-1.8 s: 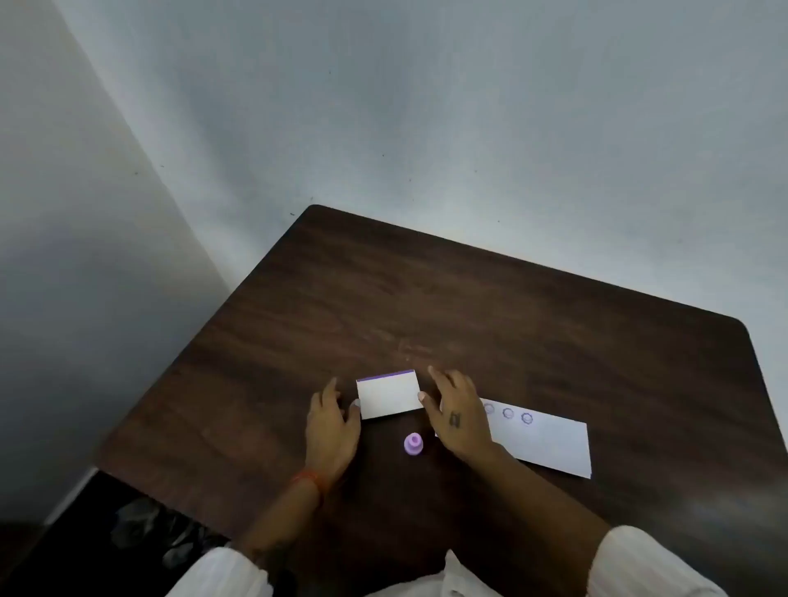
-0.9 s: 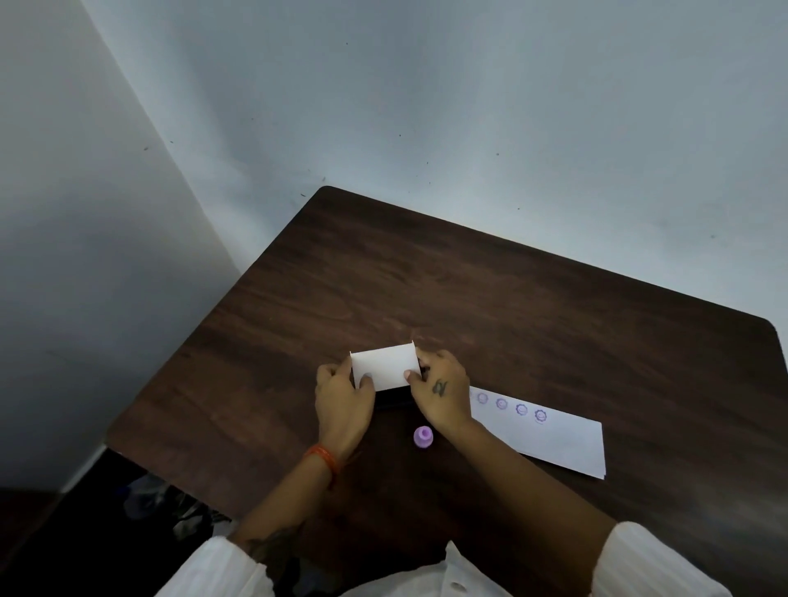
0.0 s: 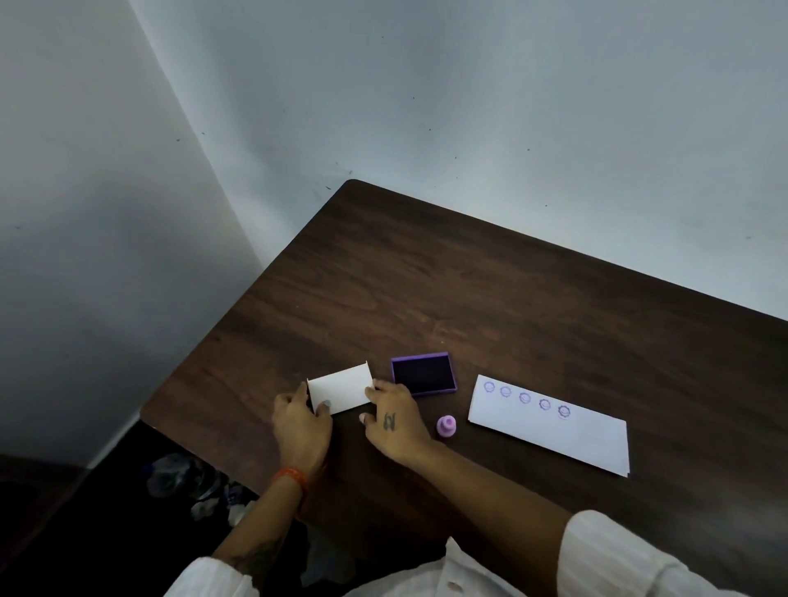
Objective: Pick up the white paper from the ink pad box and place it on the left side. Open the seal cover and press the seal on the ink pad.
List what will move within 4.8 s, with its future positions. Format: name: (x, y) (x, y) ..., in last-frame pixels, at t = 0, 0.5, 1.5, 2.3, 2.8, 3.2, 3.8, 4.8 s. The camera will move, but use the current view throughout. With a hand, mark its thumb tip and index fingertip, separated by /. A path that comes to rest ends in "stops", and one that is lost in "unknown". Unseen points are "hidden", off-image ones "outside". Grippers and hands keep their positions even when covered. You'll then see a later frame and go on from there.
pink round seal stamp: (447, 423) (447, 423) (454, 416) (468, 401) (474, 389) (471, 378) (408, 384) (408, 368)
left hand: (324, 402)/(302, 382) (439, 424)/(422, 364) (447, 427)/(445, 407) (443, 435)/(443, 412) (443, 440)/(445, 417) (422, 412)/(411, 383) (418, 392)/(397, 349) (419, 391)/(398, 355)
right hand: (361, 413)/(366, 382) (441, 385)/(455, 356) (448, 415)/(448, 407) (473, 406)/(467, 397) (483, 403)/(475, 384) (477, 384)/(471, 370) (417, 392)/(404, 370) (416, 369)/(411, 367)

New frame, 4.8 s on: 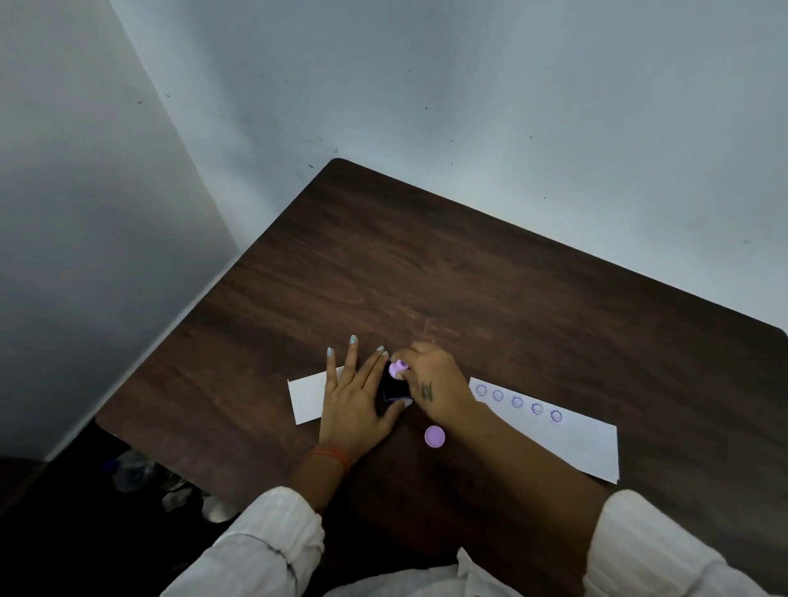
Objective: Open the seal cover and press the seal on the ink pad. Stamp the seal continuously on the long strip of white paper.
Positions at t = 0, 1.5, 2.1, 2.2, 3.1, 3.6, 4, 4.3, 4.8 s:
pink round seal stamp: (398, 369) (412, 374) (410, 375) (408, 374) (587, 430) (634, 439) (598, 424) (588, 423) (576, 422)
left hand: (409, 395)/(387, 355) (407, 395)/(382, 351) (409, 395)/(384, 351) (408, 396)/(384, 350) (467, 409)/(439, 357) (564, 438)/(560, 393) (553, 435)/(552, 395) (548, 438)/(544, 400) (551, 437)/(549, 396)
right hand: (406, 371)/(401, 369) (416, 375)/(414, 363) (416, 372)/(409, 358) (415, 385)/(409, 359) (592, 440)/(579, 423) (631, 440)/(630, 429) (592, 419)/(600, 415) (585, 417)/(585, 413) (569, 423)/(573, 410)

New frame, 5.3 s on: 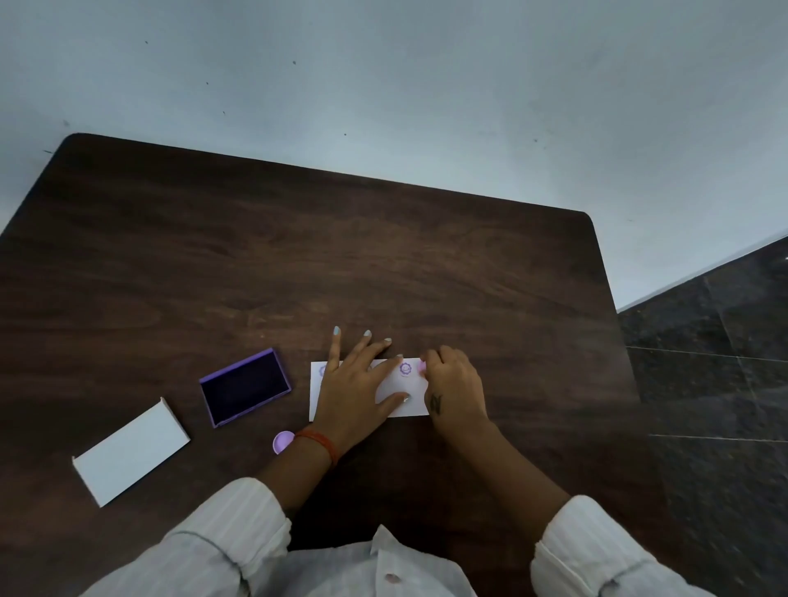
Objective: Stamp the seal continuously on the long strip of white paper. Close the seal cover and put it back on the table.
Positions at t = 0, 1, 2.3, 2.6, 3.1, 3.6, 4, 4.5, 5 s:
pink round seal stamp: (424, 367) (423, 367) (422, 421) (408, 426) (355, 452) (345, 443) (341, 438) (338, 431) (293, 416)
round lilac seal cap: (283, 442) (283, 442) (288, 443) (295, 448) (323, 459) (321, 453) (322, 440) (317, 437) (280, 428)
left hand: (404, 394)/(396, 359) (406, 391)/(398, 354) (299, 451)/(293, 422) (308, 450)/(305, 427) (335, 464)/(332, 430) (335, 472)/(331, 436) (326, 459)/(325, 425) (326, 452)/(324, 423) (279, 455)/(273, 423)
right hand: (425, 373)/(424, 359) (426, 370)/(420, 355) (424, 426)/(416, 416) (410, 433)/(400, 421) (346, 460)/(344, 440) (332, 453)/(327, 437) (324, 449)/(320, 436) (317, 443)/(314, 431) (280, 419)/(280, 424)

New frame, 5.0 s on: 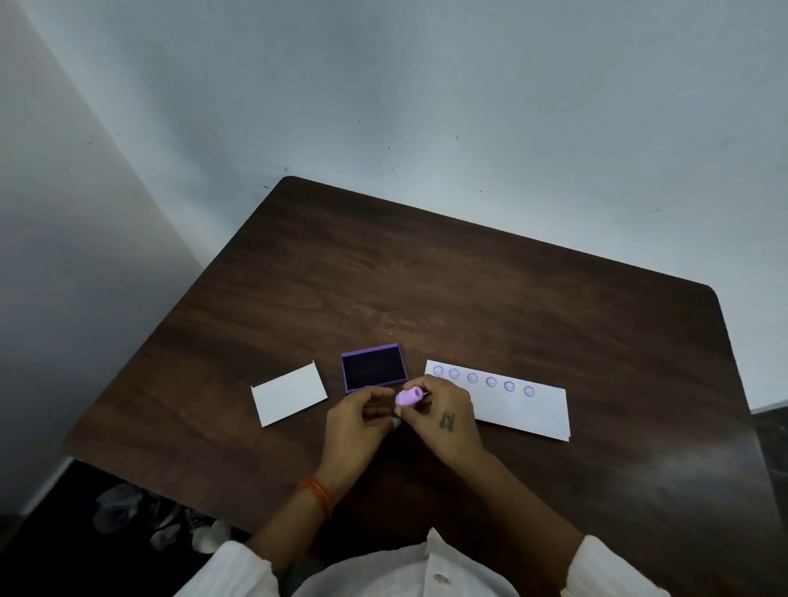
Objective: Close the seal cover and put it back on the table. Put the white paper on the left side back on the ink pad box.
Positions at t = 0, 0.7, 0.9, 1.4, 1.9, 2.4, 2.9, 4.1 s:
small white paper card: (288, 394) (288, 394) (288, 394) (289, 392) (291, 392) (338, 344) (376, 361) (374, 369)
left hand: (397, 421)/(399, 393) (377, 417)/(371, 389) (343, 395)/(336, 368) (264, 409)/(238, 384) (265, 410)/(252, 394) (304, 361)/(295, 336) (344, 378)/(334, 353) (344, 386)/(336, 356)
right hand: (404, 391)/(402, 397) (388, 400)/(398, 376) (371, 383)/(384, 355) (311, 398)/(317, 362) (306, 395)/(313, 372) (364, 345)/(364, 328) (403, 358)/(403, 343) (402, 367)/(403, 350)

